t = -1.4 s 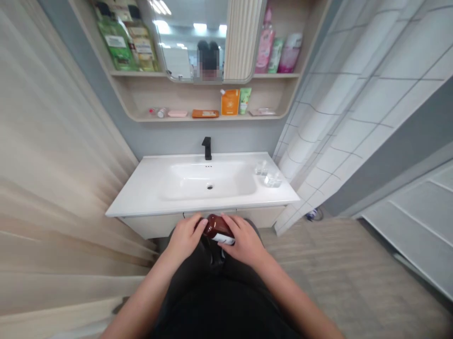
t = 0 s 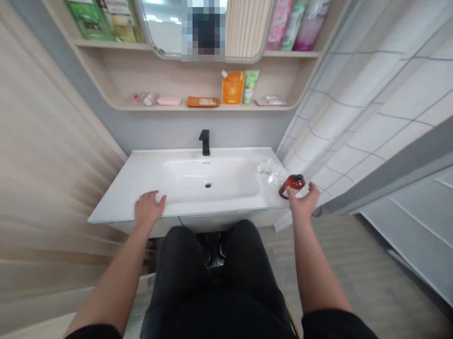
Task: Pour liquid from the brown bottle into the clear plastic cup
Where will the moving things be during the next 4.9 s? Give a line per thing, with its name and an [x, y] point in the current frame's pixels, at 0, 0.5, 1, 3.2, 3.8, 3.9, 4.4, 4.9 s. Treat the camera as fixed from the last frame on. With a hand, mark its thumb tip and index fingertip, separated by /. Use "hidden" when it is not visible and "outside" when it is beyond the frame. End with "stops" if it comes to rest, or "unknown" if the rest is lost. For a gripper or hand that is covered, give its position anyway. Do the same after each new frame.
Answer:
clear square plastic container: [275, 179] [275, 179] [275, 179] [276, 178] [231, 199] [222, 210] [220, 222] [221, 237]
white pump dispenser top: [280, 173] [280, 173] [280, 173] [281, 173] [240, 188] [229, 199] [222, 211] [221, 230]
left hand: [164, 196]/[159, 192] [163, 197]/[159, 194] [163, 197]/[159, 194] [172, 200]/[171, 200] [202, 213]/[199, 190] [217, 226]/[214, 197] [213, 237]/[210, 206] [227, 244]/[226, 229]
right hand: [288, 188]/[307, 184] [250, 194]/[253, 198] [287, 190]/[310, 188] [274, 173]/[280, 172] [235, 198]/[240, 194] [224, 211]/[230, 208] [217, 242]/[221, 212] [221, 265]/[221, 226]

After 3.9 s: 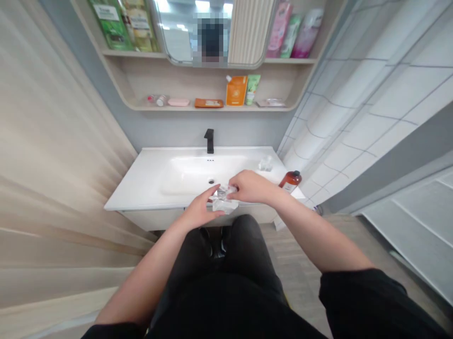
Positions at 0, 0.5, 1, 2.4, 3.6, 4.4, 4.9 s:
clear square plastic container: [224, 201] [225, 211] [229, 224] [228, 223] [225, 220] [226, 211] [227, 204]
white pump dispenser top: [231, 190] [226, 200] [226, 216] [225, 212] [212, 203] [130, 182] hidden
left hand: [220, 212]/[218, 187] [217, 216]/[214, 191] [229, 222]/[228, 212] [229, 224]/[220, 202] [216, 207]/[213, 194] [136, 183]/[130, 182] unknown
right hand: [227, 197]/[232, 194] [221, 221]/[224, 199] [224, 239]/[224, 210] [221, 237]/[224, 209] [219, 235]/[222, 210] [223, 225]/[225, 205] [223, 219]/[227, 199]

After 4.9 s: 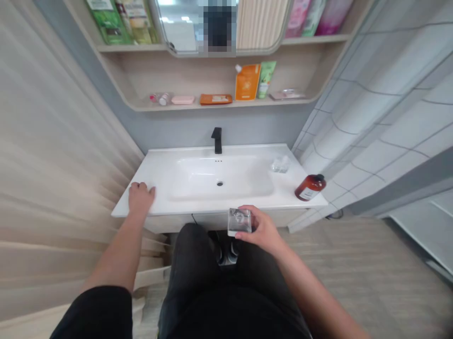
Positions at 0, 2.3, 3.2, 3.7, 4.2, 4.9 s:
brown bottle with white label: [310, 187] [298, 191] [242, 241] [238, 249] [255, 227] [299, 195]
black bottle cap: [320, 178] [307, 181] [229, 234] hidden hidden [125, 199]
clear square plastic container: [240, 221] hidden [147, 199] stops
right hand: [235, 236]/[238, 210] [286, 193]/[299, 183] [241, 255]/[234, 228] [241, 259]/[234, 236] [248, 240]/[253, 212] [287, 198]/[298, 186]

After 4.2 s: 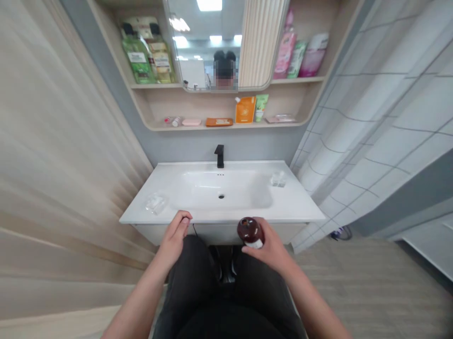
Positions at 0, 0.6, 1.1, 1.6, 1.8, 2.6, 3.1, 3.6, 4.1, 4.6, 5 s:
brown bottle with white label: [251, 234] [293, 206] [288, 200] [251, 191] [238, 190] [231, 195] stops
clear square plastic container: [156, 203] [156, 203] [152, 201] [165, 197] [183, 186] [214, 187] [215, 190] stops
left hand: [180, 218]/[184, 219] [139, 207]/[134, 207] [158, 209]/[144, 198] [170, 204]/[160, 196] [189, 196]/[179, 187] [216, 197]/[214, 185] [218, 201]/[217, 186] stops
right hand: [244, 246]/[249, 220] [282, 209]/[293, 198] [278, 203]/[291, 194] [246, 197]/[252, 186] [234, 197]/[238, 184] [231, 203]/[230, 191] stops

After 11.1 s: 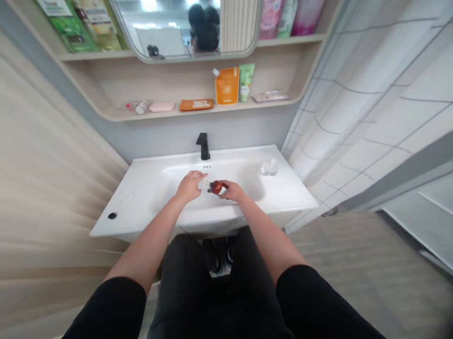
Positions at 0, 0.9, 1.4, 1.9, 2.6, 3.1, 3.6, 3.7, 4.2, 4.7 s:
brown bottle with white label: [218, 187] [218, 186] [218, 185] [218, 184] [219, 182] [220, 182] [223, 178] stops
clear square plastic container: [203, 183] [205, 179] [207, 177] [208, 175] [210, 172] [212, 171] [218, 169] [219, 168] hidden hidden
left hand: [199, 189]/[208, 175] [199, 184]/[211, 172] [200, 182]/[212, 170] [201, 179]/[214, 169] [202, 177]/[217, 167] [204, 175]/[220, 167] [213, 173]/[228, 167] [215, 170]/[229, 167] [218, 171]/[232, 167] [217, 172]/[232, 168]
right hand: [220, 198]/[217, 183] [219, 196]/[219, 181] [219, 195]/[218, 180] [219, 195]/[219, 179] [218, 193]/[220, 178] [219, 192]/[221, 177] [220, 188]/[224, 173] stops

